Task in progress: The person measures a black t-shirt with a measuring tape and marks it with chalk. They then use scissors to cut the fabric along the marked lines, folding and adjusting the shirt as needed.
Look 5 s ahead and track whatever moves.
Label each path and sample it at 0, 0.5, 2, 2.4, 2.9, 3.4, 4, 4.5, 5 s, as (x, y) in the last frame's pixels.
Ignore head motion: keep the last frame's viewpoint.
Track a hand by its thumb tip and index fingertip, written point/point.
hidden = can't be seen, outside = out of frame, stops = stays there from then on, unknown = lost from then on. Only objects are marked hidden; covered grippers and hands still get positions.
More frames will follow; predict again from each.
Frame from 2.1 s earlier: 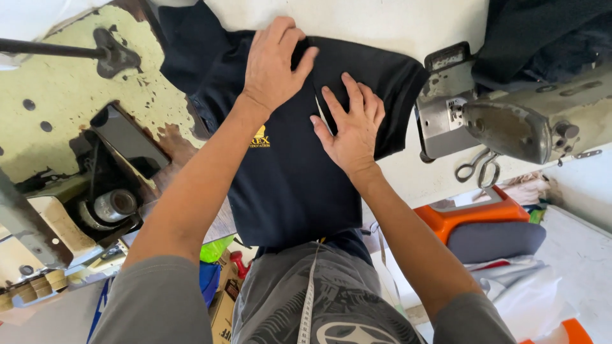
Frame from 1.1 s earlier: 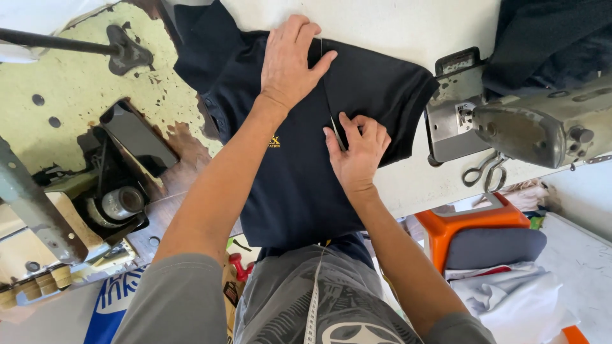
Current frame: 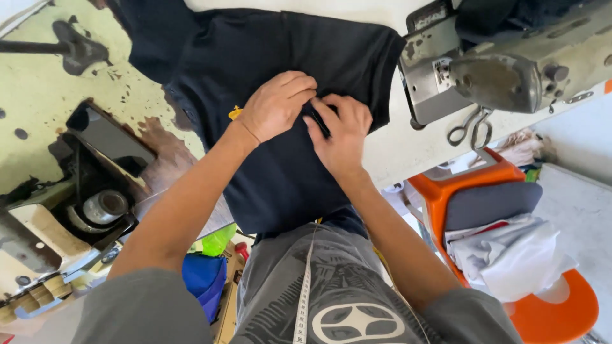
black cut sleeve piece: (344, 67) (346, 92) (347, 94) (350, 104) (348, 105) (349, 102) (354, 61) (354, 52) (355, 68)
left hand: (309, 94)/(315, 91) (309, 96)/(317, 97) (309, 95)/(314, 98) (309, 95)/(316, 98) (306, 95)/(316, 98) (308, 95)/(316, 97) (353, 113)/(358, 101) (366, 120)/(371, 106) (354, 162)/(351, 149)
right hand: (308, 116)/(313, 101) (335, 150)/(344, 136) (331, 147)/(332, 138) (334, 150)/(339, 143) (335, 152)/(338, 142) (335, 153)/(338, 142) (395, 123)/(401, 100) (390, 127)/(395, 108) (345, 183)/(359, 171)

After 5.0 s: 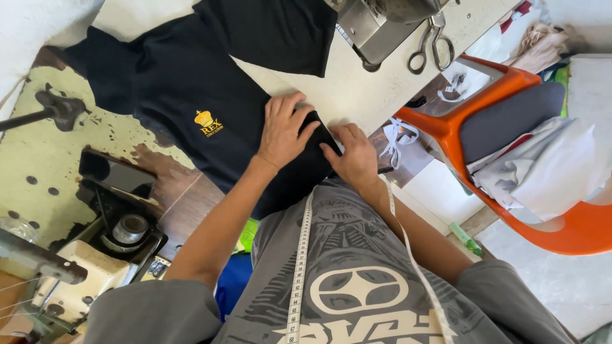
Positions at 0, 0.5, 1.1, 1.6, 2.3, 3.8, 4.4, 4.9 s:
black t-shirt with yellow crown logo: (225, 119) (225, 126) (237, 93) (223, 82) (230, 66) (268, 119) (278, 119) (284, 129)
black cut sleeve piece: (277, 31) (277, 31) (277, 31) outside outside hidden hidden hidden
white and yellow measuring tape: (301, 263) (301, 263) (301, 263) (301, 263) (301, 263) (301, 263) (301, 263) (394, 293)
left hand: (319, 120)/(312, 110) (311, 123)/(307, 119) (204, 20)/(172, 1) outside unknown
right hand: (322, 144)/(331, 128) (315, 136)/(321, 130) (319, 116)/(324, 108) (344, 116)/(344, 118) (340, 117)/(345, 118) (373, 130)/(372, 132) (376, 127)/(382, 124) (381, 140)/(373, 135)

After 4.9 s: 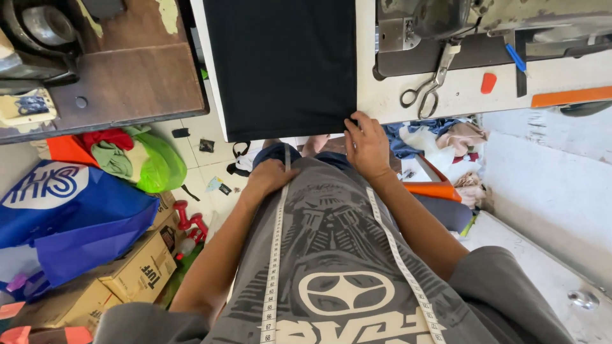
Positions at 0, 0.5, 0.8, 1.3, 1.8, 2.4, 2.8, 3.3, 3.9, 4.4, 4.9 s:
black t-shirt with yellow crown logo: (282, 48) (282, 48) (282, 48) (282, 48) (282, 48) (282, 48) (282, 48) (282, 48) (282, 48) (284, 18) (281, 16)
white and yellow measuring tape: (277, 244) (233, 233) (275, 226) (276, 217) (259, 209) (166, 128) (176, 110) (173, 117) (115, 171) (376, 202) (376, 202)
left hand: (299, 165)/(283, 176) (170, 125)/(171, 123) (305, 120)/(304, 120) (307, 120)/(303, 119) (308, 119)/(303, 119) (227, 122)/(230, 128) (217, 126)/(216, 120) (218, 126)/(218, 123) (209, 142)/(204, 133) (358, 99)/(343, 104) (345, 99)/(345, 101)
right hand: (347, 129)/(345, 119) (349, 138)/(347, 122) (349, 138)/(347, 122) (347, 142)/(351, 121) (345, 143)/(350, 112) (345, 135)/(344, 108) (341, 125)/(335, 97) (340, 126)/(336, 99) (345, 121)/(350, 106) (348, 123)/(353, 116) (348, 110)/(352, 112)

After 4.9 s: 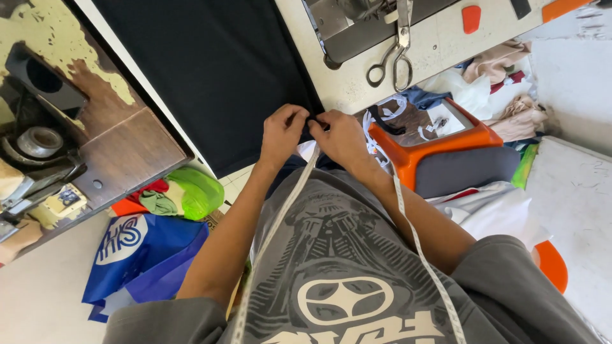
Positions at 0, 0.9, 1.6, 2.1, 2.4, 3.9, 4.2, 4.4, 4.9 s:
black t-shirt with yellow crown logo: (206, 62) (222, 67) (222, 69) (217, 68) (191, 21) (213, 65) stops
black garment with pins: hidden hidden hidden hidden outside hidden outside outside (193, 53)
left hand: (303, 112)/(305, 112) (206, 159)/(205, 167) (201, 162)/(204, 168) (199, 164)/(202, 170) (212, 163)/(205, 169) unknown
right hand: (309, 122)/(317, 119) (313, 126)/(320, 130) (315, 128)/(323, 131) (311, 136)/(321, 136) (317, 136)/(329, 133) (353, 95)/(369, 69) (230, 83)/outside (215, 140)/(226, 102) (241, 121)/(242, 106)

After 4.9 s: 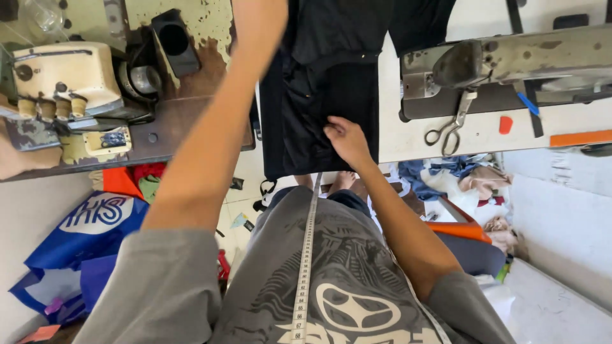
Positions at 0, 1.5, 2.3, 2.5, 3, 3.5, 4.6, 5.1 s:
black garment with pins: (333, 62) (313, 82) (312, 99) (312, 94) (313, 111) stops
white and yellow measuring tape: (306, 263) (306, 263) (306, 263) (306, 263) (259, 277) (224, 253) (286, 236) (303, 233)
left hand: (273, 0)/outside (268, 109)/(264, 116) (271, 150)/(270, 156) (272, 156)/(268, 160) (275, 196)/(275, 197) (216, 159)/(218, 153) (348, 158)/(349, 150) (353, 152)/(358, 156)
right hand: (324, 127)/(326, 118) (366, 115)/(370, 122) (367, 143)/(369, 144) (367, 149)/(369, 151) (367, 155)/(371, 152) (369, 158)/(371, 152) stops

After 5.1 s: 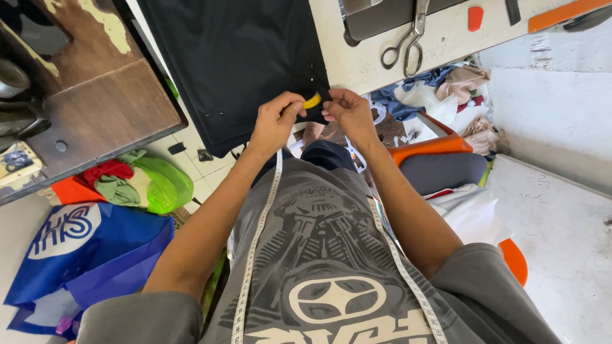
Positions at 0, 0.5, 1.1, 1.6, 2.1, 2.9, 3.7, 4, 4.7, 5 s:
black t-shirt with yellow crown logo: (78, 113) (78, 113) (78, 113) (78, 113) (78, 113) (78, 113) (78, 113) (78, 113) outside outside
black garment with pins: (239, 57) (239, 64) (239, 64) (239, 64) (239, 64) outside outside outside stops
white and yellow measuring tape: (263, 215) (257, 214) (235, 204) (159, 185) (144, 178) outside (345, 58) (312, 78) (130, 59) (130, 59)
left hand: (300, 102)/(307, 106) (296, 104)/(300, 107) (265, 115)/(269, 114) (205, 142)/(210, 143) (198, 138)/(202, 137) outside unknown
right hand: (326, 104)/(327, 92) (325, 106)/(327, 92) (324, 96)/(328, 95) (318, 94)/(324, 93) (322, 96)/(326, 93) (263, 130)/(263, 111) (355, 56)/(349, 35) (316, 48)/(308, 18) outside outside

